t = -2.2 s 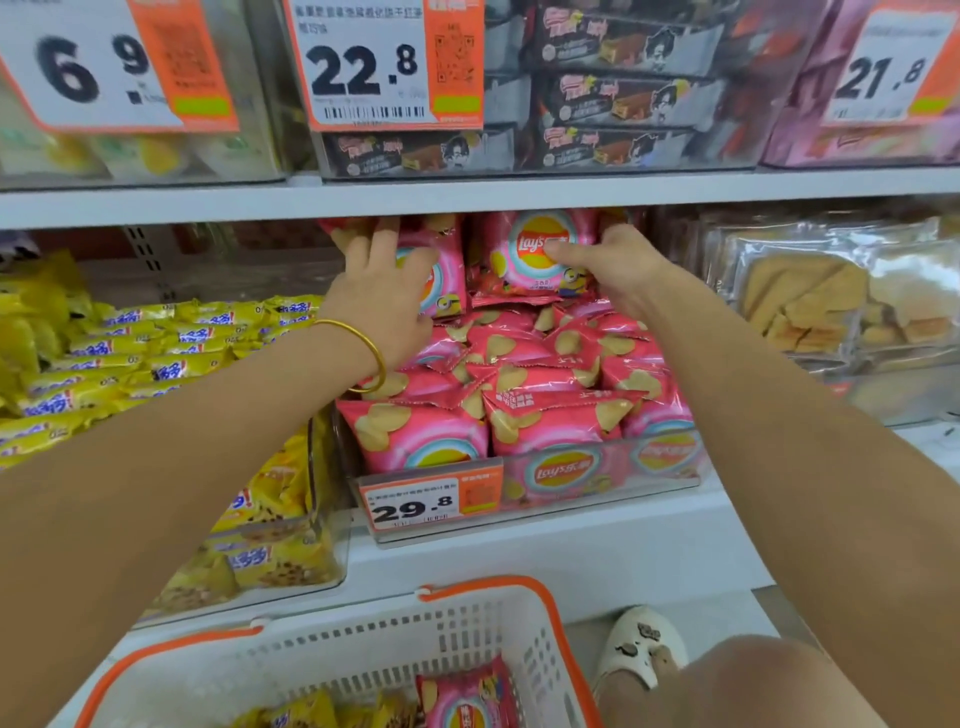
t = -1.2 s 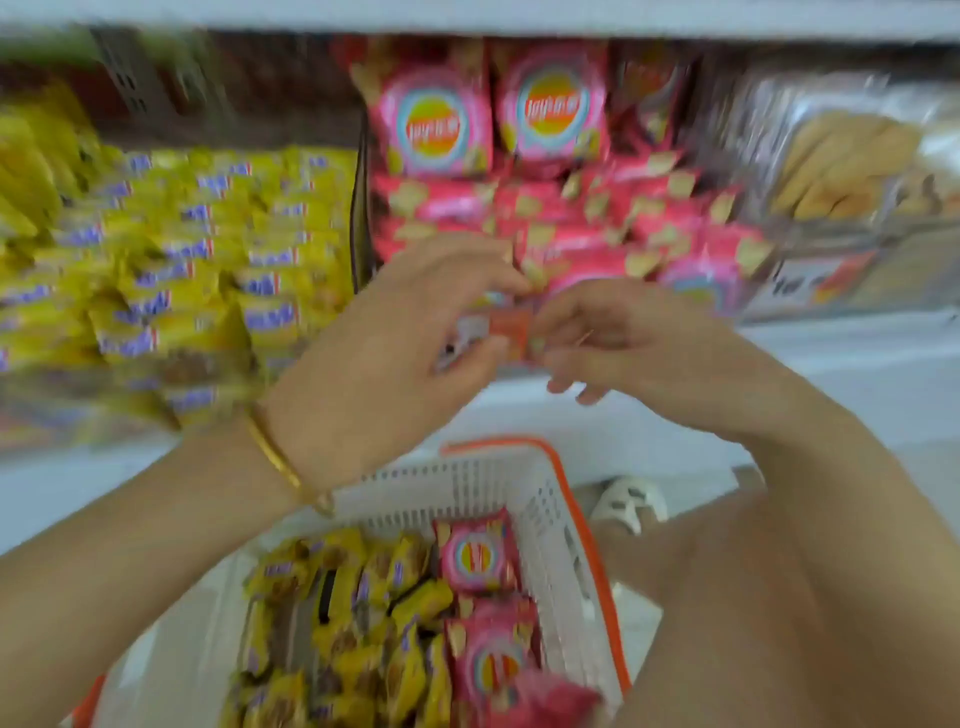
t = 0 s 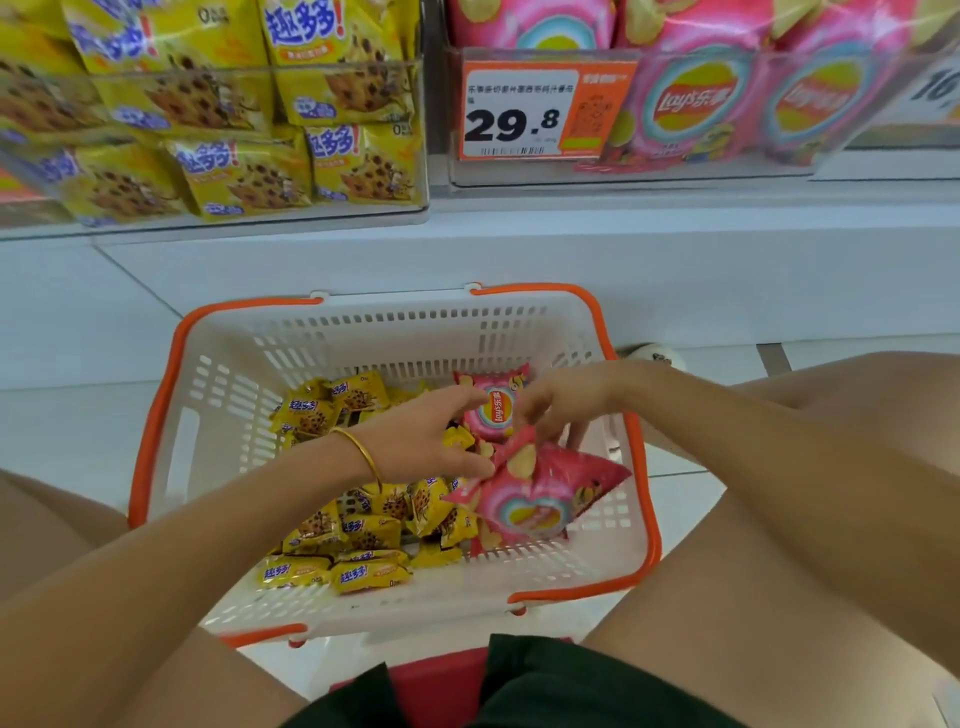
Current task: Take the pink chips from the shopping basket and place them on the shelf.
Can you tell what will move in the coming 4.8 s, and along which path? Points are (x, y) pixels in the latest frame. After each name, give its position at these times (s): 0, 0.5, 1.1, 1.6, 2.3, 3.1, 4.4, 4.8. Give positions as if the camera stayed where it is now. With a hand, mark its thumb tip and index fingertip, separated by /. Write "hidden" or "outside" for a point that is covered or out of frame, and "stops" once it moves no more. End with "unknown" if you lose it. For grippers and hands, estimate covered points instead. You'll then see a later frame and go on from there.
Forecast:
pink Lay's chip bag: (540, 489) (583, 349) outside outside outside hidden outside outside
pink Lay's chip bag: (512, 489) (512, 489) (512, 489) (512, 489) (512, 489) (512, 489) outside outside
left hand: (501, 463)/(499, 390) (579, 297)/(532, 297) outside outside outside (443, 363)/(457, 356) outside outside
right hand: (535, 436)/(524, 444) (569, 303)/(538, 281) outside outside outside (505, 407)/(504, 400) outside outside

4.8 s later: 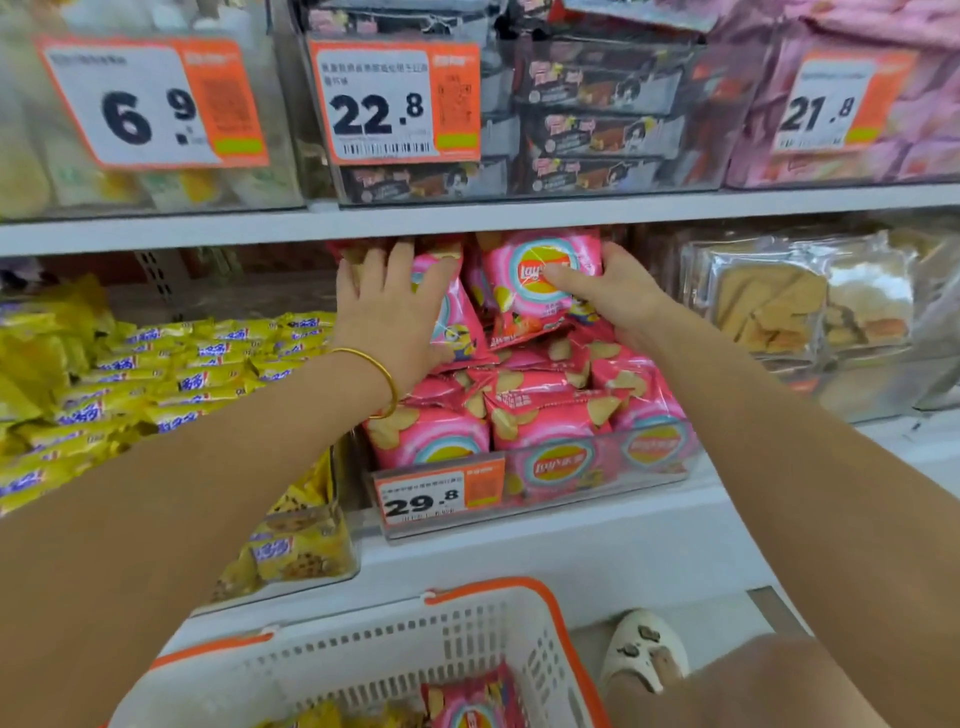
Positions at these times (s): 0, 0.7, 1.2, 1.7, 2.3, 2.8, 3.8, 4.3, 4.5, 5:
pink Lay's chip bag: (543, 278) (524, 292) stops
pink Lay's chip bag: outside outside outside outside outside (437, 687) (420, 353) (408, 304) (404, 320) (426, 298)
left hand: (455, 346)/(448, 249) (418, 371)/(432, 272) (442, 472)/(443, 405) outside outside/(395, 707) (446, 665)/(435, 576) (413, 277)/(374, 270) (396, 296)/(358, 252) (399, 315)/(359, 279) (418, 320)/(370, 279)
right hand: (533, 266)/(557, 260) (502, 306)/(541, 278) (551, 429)/(550, 407) outside outside/(505, 723) (515, 622)/(520, 547) (480, 351)/(500, 323) (457, 312)/(482, 295) (462, 323)/(486, 293) (479, 316)/(490, 324)

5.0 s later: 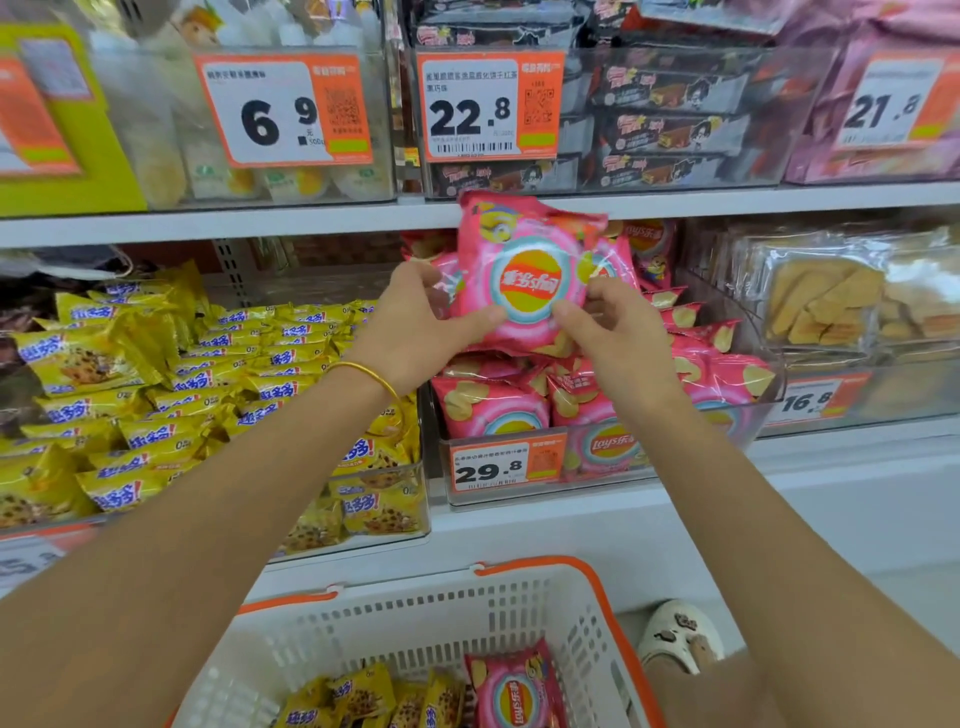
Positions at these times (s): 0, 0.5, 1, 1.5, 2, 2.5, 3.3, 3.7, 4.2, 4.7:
pink Lay's chip bag: (526, 276) (542, 316) (512, 301) (507, 289) (496, 296) (490, 301) hidden hidden (500, 295) (500, 295)
pink Lay's chip bag: (513, 693) (513, 693) (513, 693) (513, 693) (513, 693) (513, 693) (507, 700) outside (560, 605) (650, 290)
left hand: (496, 302)/(450, 266) (522, 285)/(501, 187) (491, 289)/(432, 256) (495, 287)/(452, 249) (484, 314)/(427, 267) (466, 317)/(413, 291) (422, 663)/(434, 650) (406, 682)/(417, 673) (525, 558)/(505, 534) (535, 340)/(521, 254)
right hand: (550, 301)/(559, 308) (558, 313)/(583, 245) (518, 327)/(548, 300) (521, 309)/(562, 322) (514, 321)/(552, 326) (524, 339)/(556, 301) (545, 727)/(534, 699) outside/(531, 686) (536, 595)/(535, 574) (651, 296)/(689, 263)

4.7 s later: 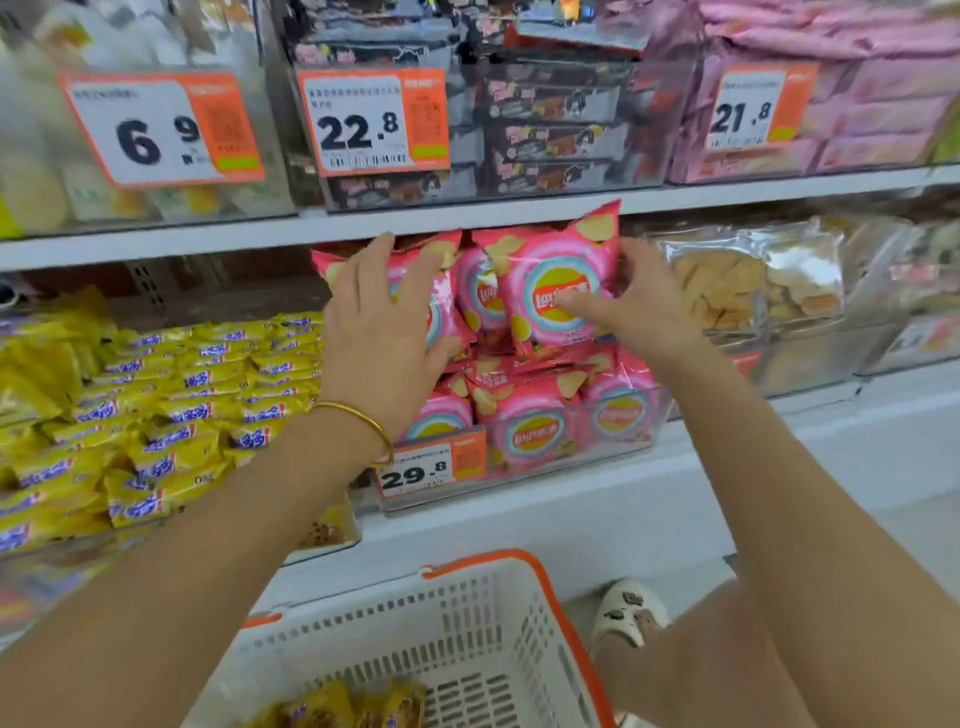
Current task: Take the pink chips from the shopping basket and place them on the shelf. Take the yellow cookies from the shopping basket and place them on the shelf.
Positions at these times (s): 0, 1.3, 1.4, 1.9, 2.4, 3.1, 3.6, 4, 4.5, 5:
pink Lay's chip bag: (555, 288) (517, 292) (524, 297) (529, 298) (529, 298) (529, 298) (529, 298) (529, 298) hidden hidden
yellow cookie packet: hidden hidden hidden hidden hidden outside outside (54, 485) (166, 318) (147, 315)
left hand: (445, 343)/(424, 262) (422, 366)/(424, 287) (424, 368)/(427, 288) (424, 369)/(437, 290) outside outside outside (15, 525)/(16, 513) (21, 464)/(34, 456) (13, 465)/(30, 453)
right hand: (550, 295)/(585, 261) (530, 283)/(554, 251) (534, 288)/(555, 260) (555, 295)/(591, 256) (376, 724)/(380, 720) outside outside/(245, 676) (70, 523)/(89, 525) (169, 326)/(197, 304) (137, 309)/(174, 277)

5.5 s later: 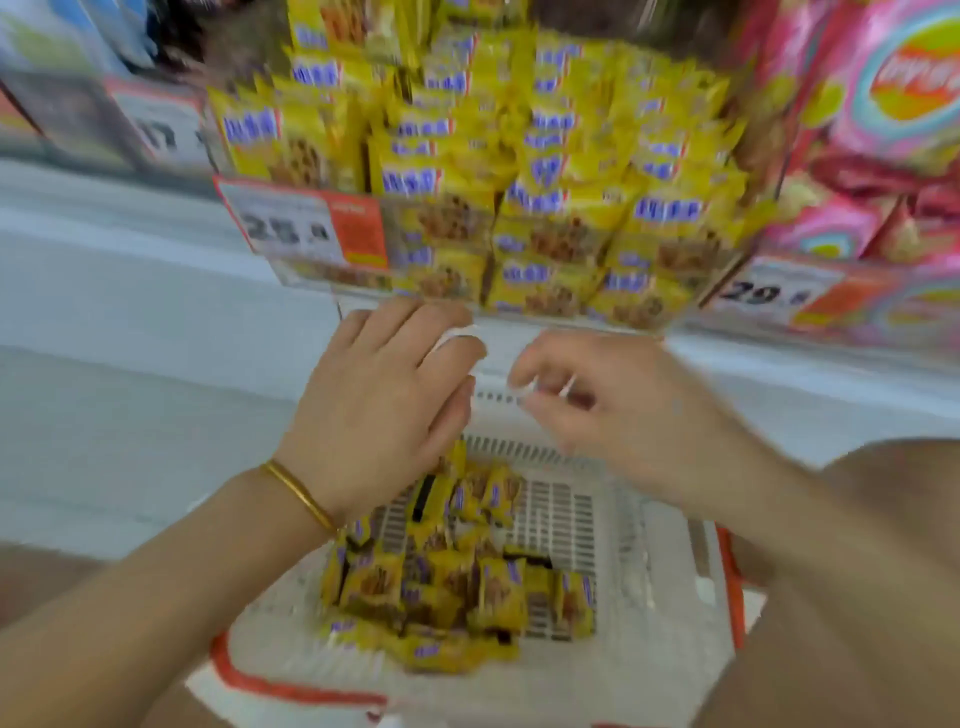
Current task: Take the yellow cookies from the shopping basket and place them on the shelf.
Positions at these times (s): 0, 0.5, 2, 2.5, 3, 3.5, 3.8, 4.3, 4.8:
yellow cookie packet: (501, 593) (497, 598) outside outside hidden hidden hidden outside outside
yellow cookie packet: (530, 569) (530, 569) (530, 569) (530, 569) (530, 569) (519, 588) (525, 499) (518, 412) outside
left hand: (463, 371)/(465, 351) (474, 449)/(464, 447) (421, 121)/(409, 114) (415, 108)/(409, 89) (495, 437)/(498, 418) (488, 451)/(483, 442) (479, 462)/(530, 426) (511, 366)/(512, 371) (415, 92)/(407, 74)
right hand: (512, 387)/(504, 381) (497, 604)/(532, 560) outside outside (544, 503)/(535, 491) (544, 597)/(524, 563) (526, 493)/(530, 498) (577, 383)/(542, 390) outside

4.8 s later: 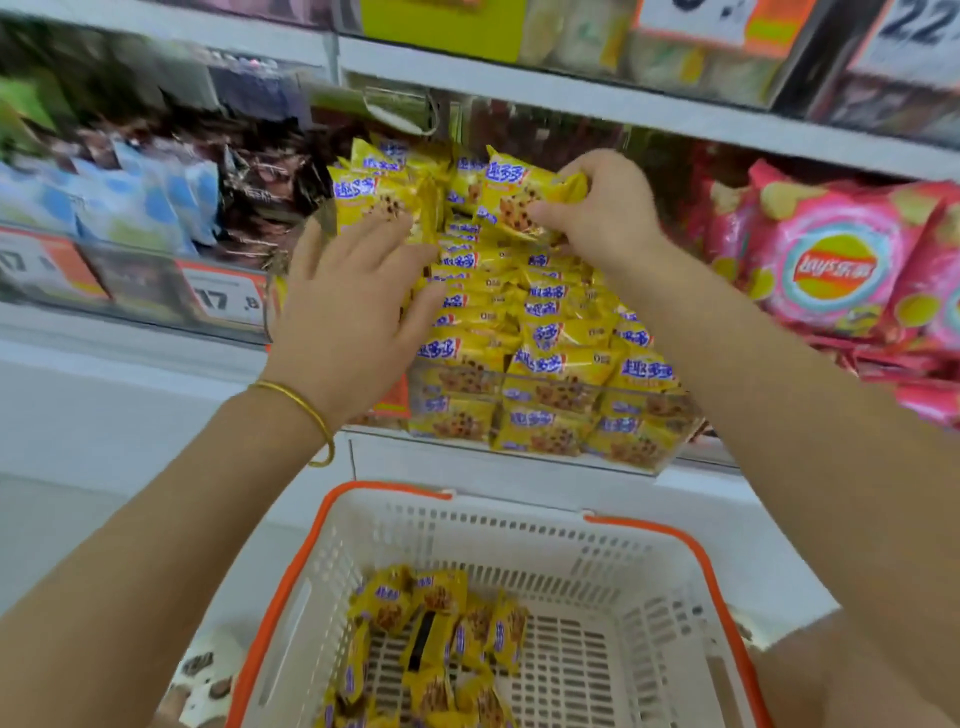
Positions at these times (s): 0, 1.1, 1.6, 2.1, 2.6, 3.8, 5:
yellow cookie packet: (525, 197) hidden hidden hidden (507, 218) hidden hidden
yellow cookie packet: outside outside outside (542, 616) (564, 447) (467, 204) hidden
left hand: (441, 284)/(431, 263) (503, 597)/(496, 587) (505, 620)/(491, 625) (541, 580)/(528, 565) (565, 453)/(540, 420) (445, 367)/(456, 349) (446, 583)/(449, 575)
right hand: (517, 209)/(549, 185) (567, 621)/(556, 615) outside (535, 603)/(525, 577) (550, 473)/(561, 448) (526, 271)/(516, 241) (512, 668)/(509, 629)

